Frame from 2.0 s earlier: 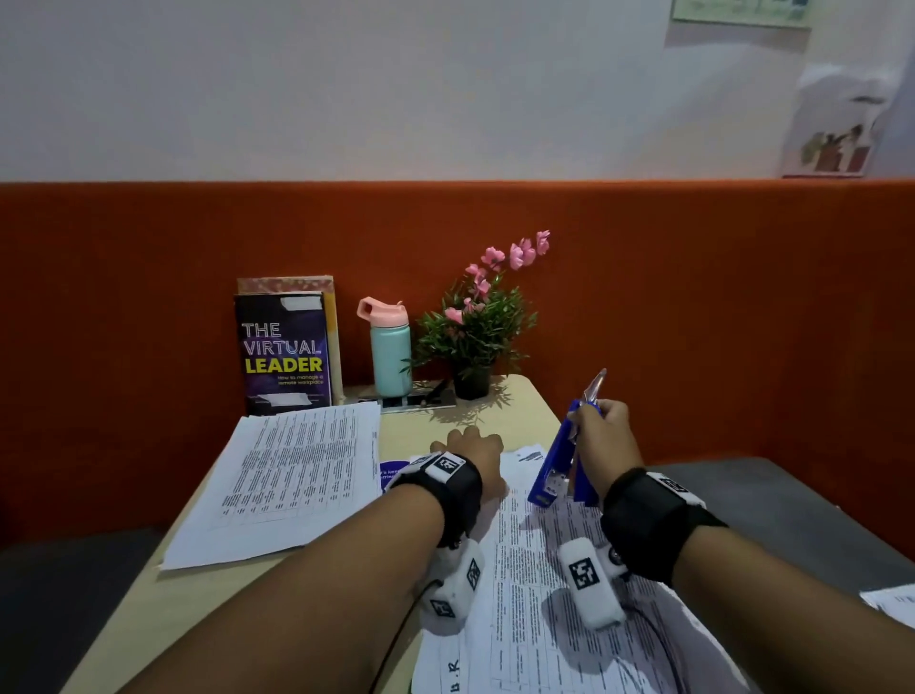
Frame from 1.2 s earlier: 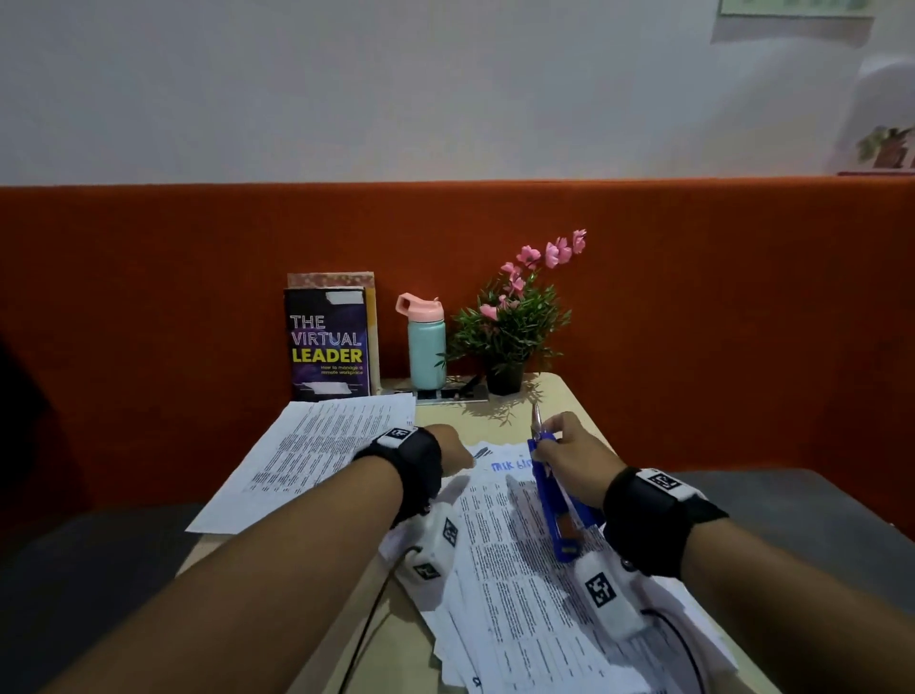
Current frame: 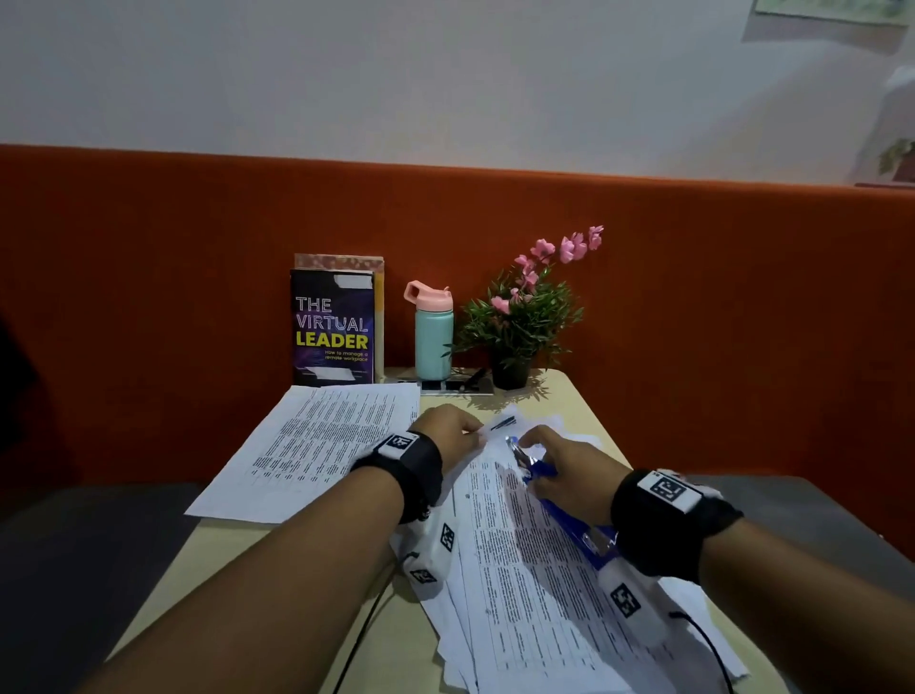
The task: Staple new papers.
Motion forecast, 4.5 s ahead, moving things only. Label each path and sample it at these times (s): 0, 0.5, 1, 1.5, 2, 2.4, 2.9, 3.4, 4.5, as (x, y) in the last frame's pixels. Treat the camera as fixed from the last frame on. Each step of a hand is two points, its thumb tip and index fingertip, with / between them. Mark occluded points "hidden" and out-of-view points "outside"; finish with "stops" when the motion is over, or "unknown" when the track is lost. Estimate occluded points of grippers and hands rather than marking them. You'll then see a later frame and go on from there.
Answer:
blue stapler with metal tip: (560, 504) (555, 529) (537, 517) (539, 520) (548, 520) (538, 528) hidden hidden (507, 494)
left hand: (481, 436)/(481, 447) (462, 460)/(477, 465) (458, 468)/(470, 471) (466, 473)/(469, 469) (461, 454)/(470, 452) (462, 466)/(465, 463) (453, 472)/(459, 469) (452, 468)/(459, 467) (452, 464)/(461, 463)
right hand: (529, 477)/(521, 445) (524, 489)/(502, 477) (505, 474)/(480, 474) (497, 470)/(463, 469) (498, 456)/(476, 442) (500, 490)/(470, 478) (493, 494)/(450, 478) (497, 492)/(455, 466) (480, 482)/(459, 425)

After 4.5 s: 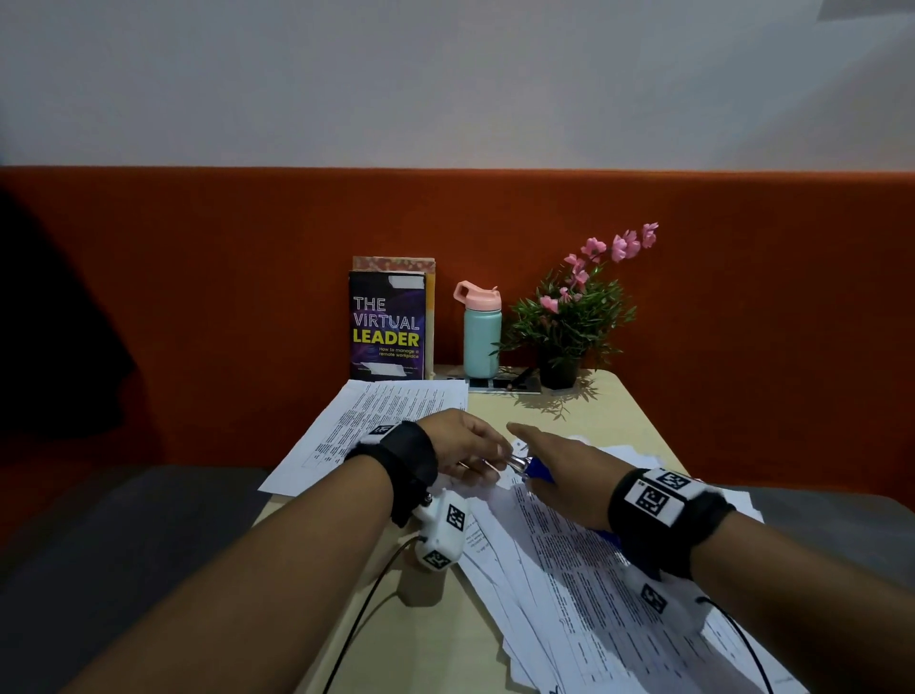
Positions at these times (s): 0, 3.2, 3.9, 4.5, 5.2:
blue stapler with metal tip: (555, 488) hidden (569, 502) (600, 499) (611, 465)
set of papers headed Task List: (579, 580) (579, 580) (582, 575) (585, 574) (492, 482)

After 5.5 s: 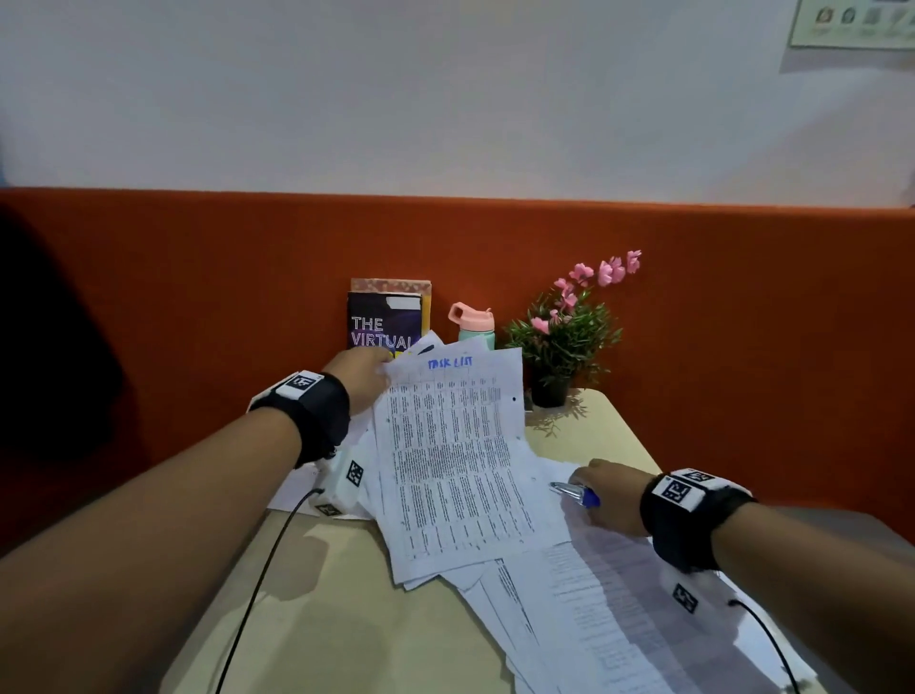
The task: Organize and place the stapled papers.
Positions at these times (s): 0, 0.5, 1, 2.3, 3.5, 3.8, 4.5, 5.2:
blue stapler with metal tip: (590, 498) (681, 526) stops
set of papers headed Task List: (457, 461) (507, 469) (523, 455) (562, 470) (542, 472) stops
left hand: (384, 374)/(387, 359) (446, 364)/(465, 357) (479, 364)/(473, 356) (537, 344)/(519, 348) (510, 320)/(505, 327) (504, 329)/(504, 329) (509, 325)/(512, 303) (499, 336)/(500, 352)
right hand: (586, 506)/(576, 490) (536, 379)/(532, 357) (572, 366)/(576, 338) (500, 304)/(512, 308) (502, 314)/(506, 314) (507, 319)/(514, 323) (506, 309)/(512, 324) (512, 286)/(519, 304)

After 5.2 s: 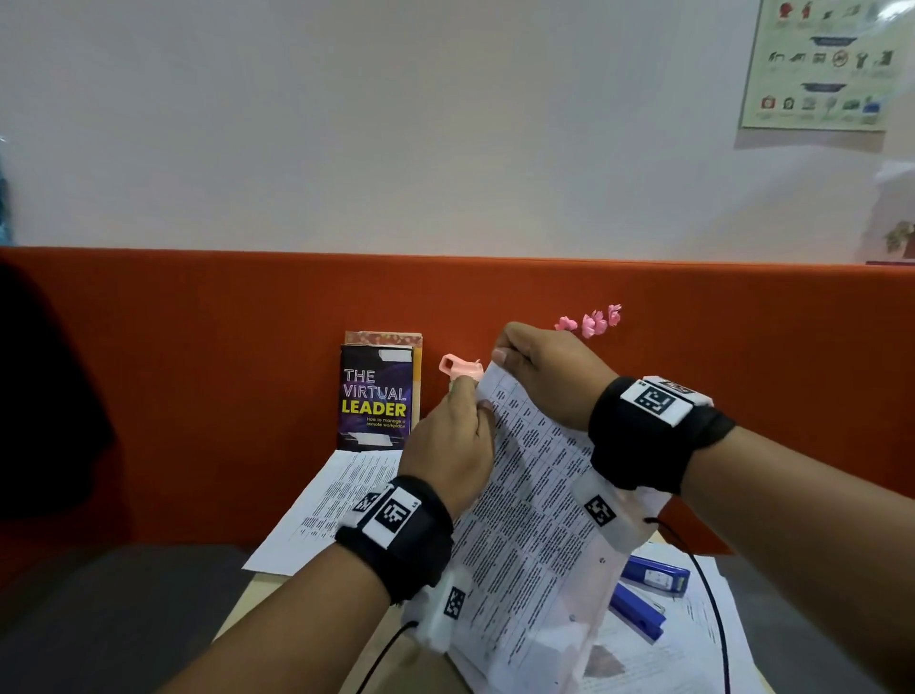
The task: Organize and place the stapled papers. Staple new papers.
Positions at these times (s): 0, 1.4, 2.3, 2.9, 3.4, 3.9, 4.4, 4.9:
blue stapler with metal tip: (642, 592) (642, 592) (600, 323) (547, 343) (568, 400) (576, 498) (588, 505) (598, 516)
set of papers headed Task List: (536, 532) (443, 512) (524, 538) (564, 575) (446, 509) (381, 503) (355, 507) (355, 507)
set of faintly printed papers: (665, 655) (665, 655) (665, 655) (665, 655) (665, 655) (665, 655) (665, 655) (579, 618)
left hand: (485, 395)/(487, 410) (383, 412)/(381, 429) (460, 433)/(459, 443) (514, 462)/(506, 462) (368, 429)/(368, 432) (327, 453)/(323, 454) (507, 518)/(487, 528) (500, 509)/(497, 512)
right hand: (496, 348)/(503, 365) (572, 517)/(602, 520) (606, 270)/(595, 292) (541, 308)/(548, 344) (578, 354)/(577, 382) (568, 478)/(586, 513) (576, 478)/(587, 490) (573, 482)/(586, 470)

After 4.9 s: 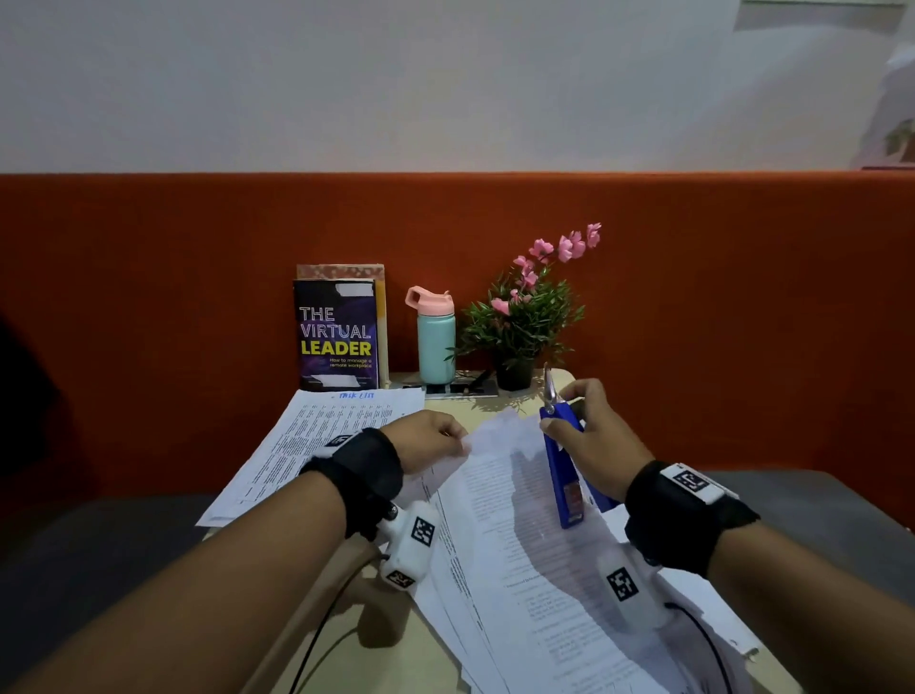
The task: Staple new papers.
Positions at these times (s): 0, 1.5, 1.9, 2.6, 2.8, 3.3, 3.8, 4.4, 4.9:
blue stapler with metal tip: (565, 458) (515, 505) (495, 497) (552, 540) (556, 537) (565, 554) (557, 548) (514, 495) (490, 492)
set of faintly printed papers: (543, 565) (520, 584) (517, 582) (522, 579) (527, 573) (538, 579) (542, 580) (538, 564) (539, 584)
left hand: (469, 446)/(466, 449) (467, 486)/(474, 476) (468, 490)/(478, 476) (461, 492)/(471, 479) (471, 475)/(469, 469) (470, 486)/(482, 468) (470, 488)/(480, 475) (458, 466)/(472, 449) (449, 463)/(453, 460)
right hand: (545, 415)/(559, 401) (506, 494)/(487, 493) (485, 489)/(457, 469) (480, 475)/(452, 447) (500, 469)/(475, 446) (502, 487)/(474, 462) (484, 482)/(461, 454) (480, 467)/(466, 418) (459, 480)/(451, 413)

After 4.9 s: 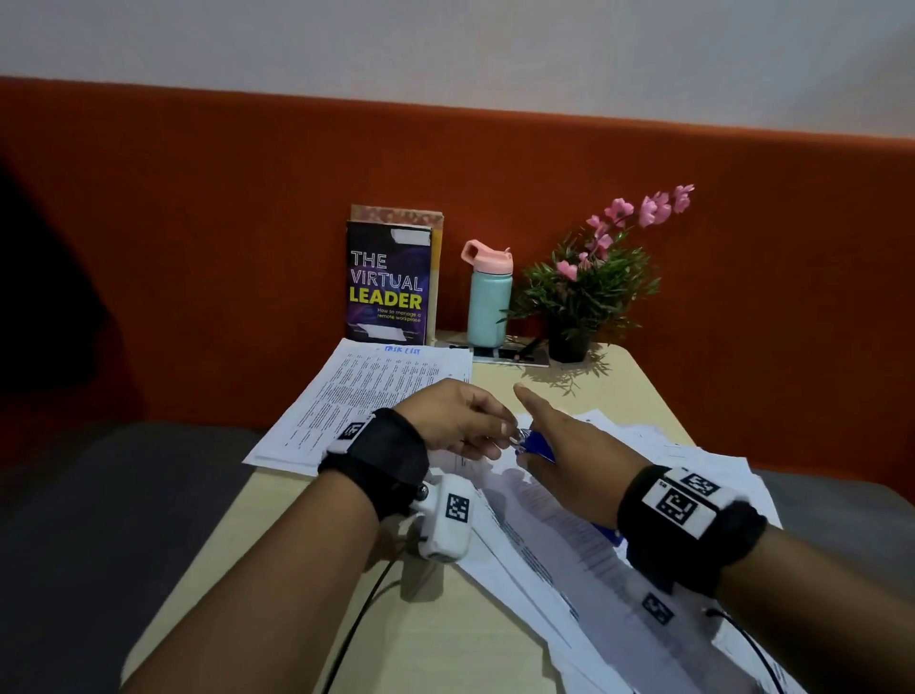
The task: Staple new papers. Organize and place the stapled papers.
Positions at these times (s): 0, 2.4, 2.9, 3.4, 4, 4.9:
blue stapler with metal tip: (555, 469) hidden (535, 477) (536, 474) (644, 454) hidden
set of faintly printed papers: (600, 572) (600, 572) (600, 572) (605, 577) (505, 493) (548, 427)

